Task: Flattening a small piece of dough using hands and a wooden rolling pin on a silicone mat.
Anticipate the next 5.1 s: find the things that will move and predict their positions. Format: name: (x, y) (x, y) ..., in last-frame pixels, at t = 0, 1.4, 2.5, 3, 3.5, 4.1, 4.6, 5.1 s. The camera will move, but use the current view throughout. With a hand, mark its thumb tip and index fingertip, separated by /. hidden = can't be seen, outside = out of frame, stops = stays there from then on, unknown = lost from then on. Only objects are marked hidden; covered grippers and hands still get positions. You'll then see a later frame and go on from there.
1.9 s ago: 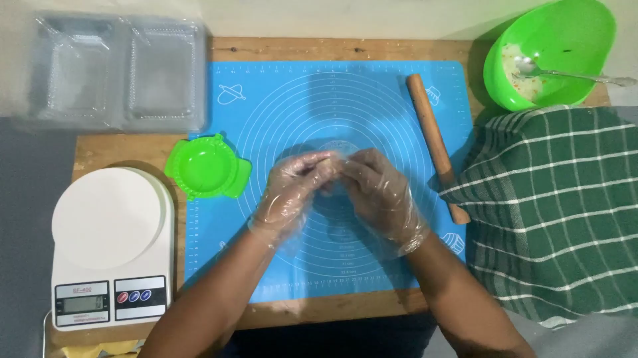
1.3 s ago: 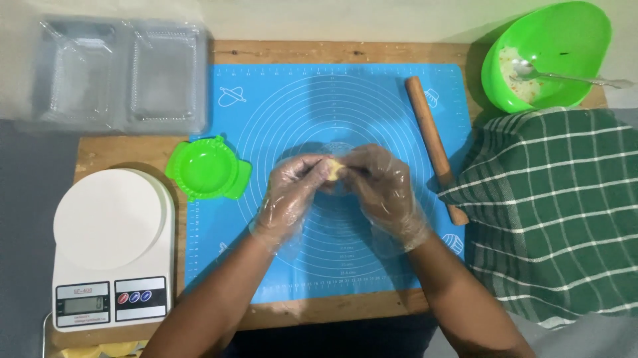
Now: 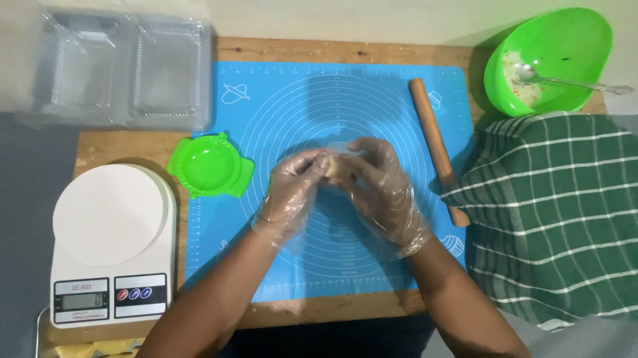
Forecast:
left hand: (329, 156)/(330, 150) (339, 163)/(334, 154) (341, 165)/(336, 154) (334, 154)/(333, 155) (333, 163)/(331, 157) (337, 166)/(326, 151) stops

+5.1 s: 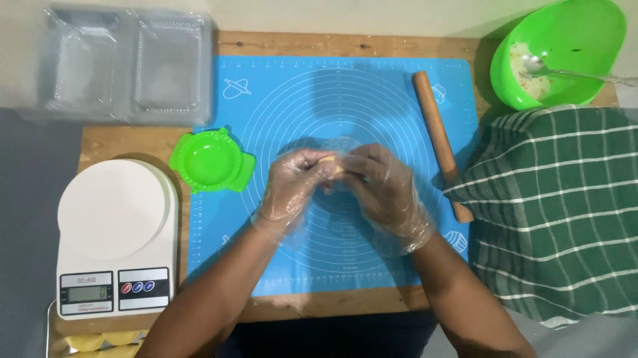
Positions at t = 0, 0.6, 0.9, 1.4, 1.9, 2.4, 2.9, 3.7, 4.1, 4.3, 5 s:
small piece of yellow dough: (332, 165) (337, 162) (338, 164) (341, 162) (338, 164) (348, 168) (335, 161) stops
left hand: (338, 162)/(333, 153) (335, 156)/(336, 151) (342, 160)/(334, 140) (346, 165)/(343, 154) (331, 156)/(333, 151) (341, 168)/(335, 157) (331, 156)/(331, 149) stops
right hand: (340, 172)/(342, 166) (346, 163)/(348, 155) (338, 170)/(338, 154) (346, 162)/(348, 156) (343, 160)/(346, 156) (351, 155)/(353, 154) (344, 164)/(347, 158) (350, 162)/(348, 159) (347, 164)/(349, 160) (336, 167)/(345, 143) (346, 164)/(348, 159)

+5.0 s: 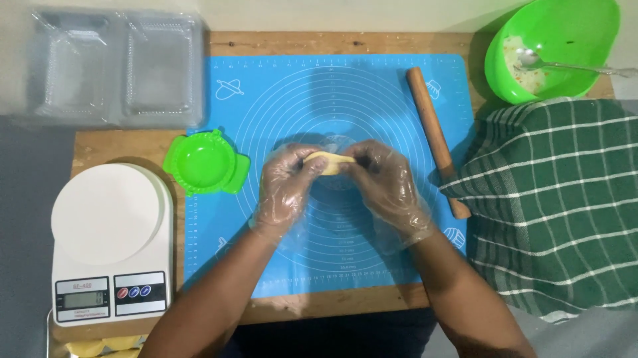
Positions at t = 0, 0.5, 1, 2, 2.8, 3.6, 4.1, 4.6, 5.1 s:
left hand: (326, 155)/(324, 150) (319, 152)/(320, 146) (325, 156)/(326, 154) (317, 151)/(321, 145) (318, 152)/(318, 143) (336, 164)/(326, 138) (317, 153)/(312, 144) (326, 153)/(326, 149) (326, 160)/(320, 149)
right hand: (340, 162)/(342, 156) (342, 163)/(343, 158) (330, 161)/(335, 150) (328, 164)/(338, 141) (341, 161)/(347, 152) (328, 166)/(335, 156) (336, 166)/(338, 159) (348, 152)/(345, 154) (336, 165)/(340, 158)

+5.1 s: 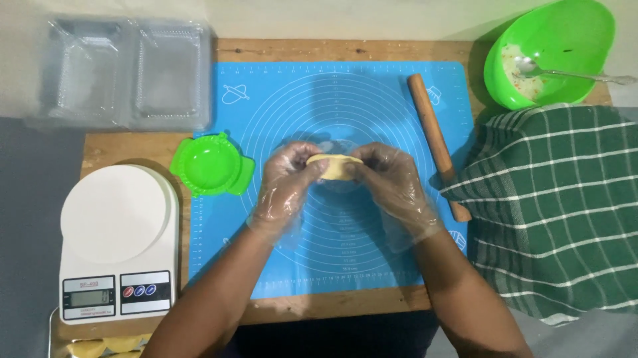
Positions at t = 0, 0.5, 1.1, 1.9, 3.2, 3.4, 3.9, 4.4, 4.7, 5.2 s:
left hand: (330, 163)/(325, 152) (325, 147)/(332, 150) (341, 164)/(337, 155) (326, 152)/(330, 151) (347, 167)/(341, 154) (334, 163)/(329, 160) (347, 169)/(332, 150) (355, 175)/(344, 150) (331, 154)/(331, 151) (325, 143)/(328, 136)
right hand: (340, 167)/(344, 161) (339, 169)/(344, 150) (335, 177)/(340, 155) (329, 175)/(333, 158) (344, 167)/(344, 163) (336, 164)/(337, 148) (336, 169)/(341, 160) (343, 161)/(348, 157) (337, 169)/(341, 162) (351, 160)/(349, 159)

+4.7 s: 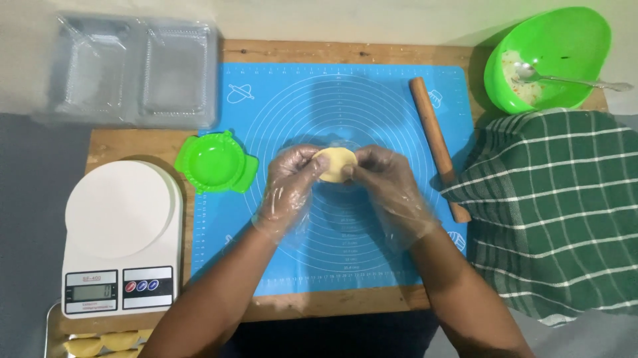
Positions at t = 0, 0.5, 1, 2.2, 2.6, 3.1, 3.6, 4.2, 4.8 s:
left hand: (334, 153)/(334, 150) (329, 143)/(331, 136) (336, 165)/(326, 140) (338, 166)/(330, 148) (341, 161)/(338, 149) (324, 154)/(325, 149) (329, 156)/(325, 150) (347, 165)/(341, 152) (324, 155)/(325, 152)
right hand: (340, 168)/(344, 161) (354, 160)/(352, 159) (347, 159)/(352, 152) (334, 168)/(341, 162) (336, 164)/(342, 161) (343, 166)/(347, 161) stops

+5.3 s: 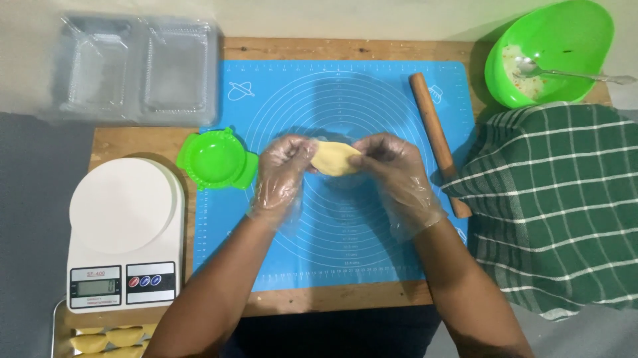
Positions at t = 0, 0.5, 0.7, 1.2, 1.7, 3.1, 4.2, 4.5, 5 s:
wooden rolling pin: (440, 145) (440, 145) (440, 145) (440, 145) (440, 145) (439, 143) (440, 146) (428, 137) (362, 154)
left hand: (315, 144)/(317, 143) (335, 158)/(322, 136) (333, 160)/(324, 132) (333, 152)/(332, 138) (335, 152)/(330, 147) (408, 153)/(399, 111) (401, 149)/(397, 111) (345, 114)/(331, 67) (315, 158)/(316, 138)
right hand: (350, 159)/(357, 146) (327, 174)/(340, 147) (339, 167)/(351, 146) (342, 166)/(347, 149) (349, 158)/(354, 144) (433, 131)/(438, 121) (427, 129)/(438, 129) (409, 128)/(419, 114) (352, 158)/(350, 139)

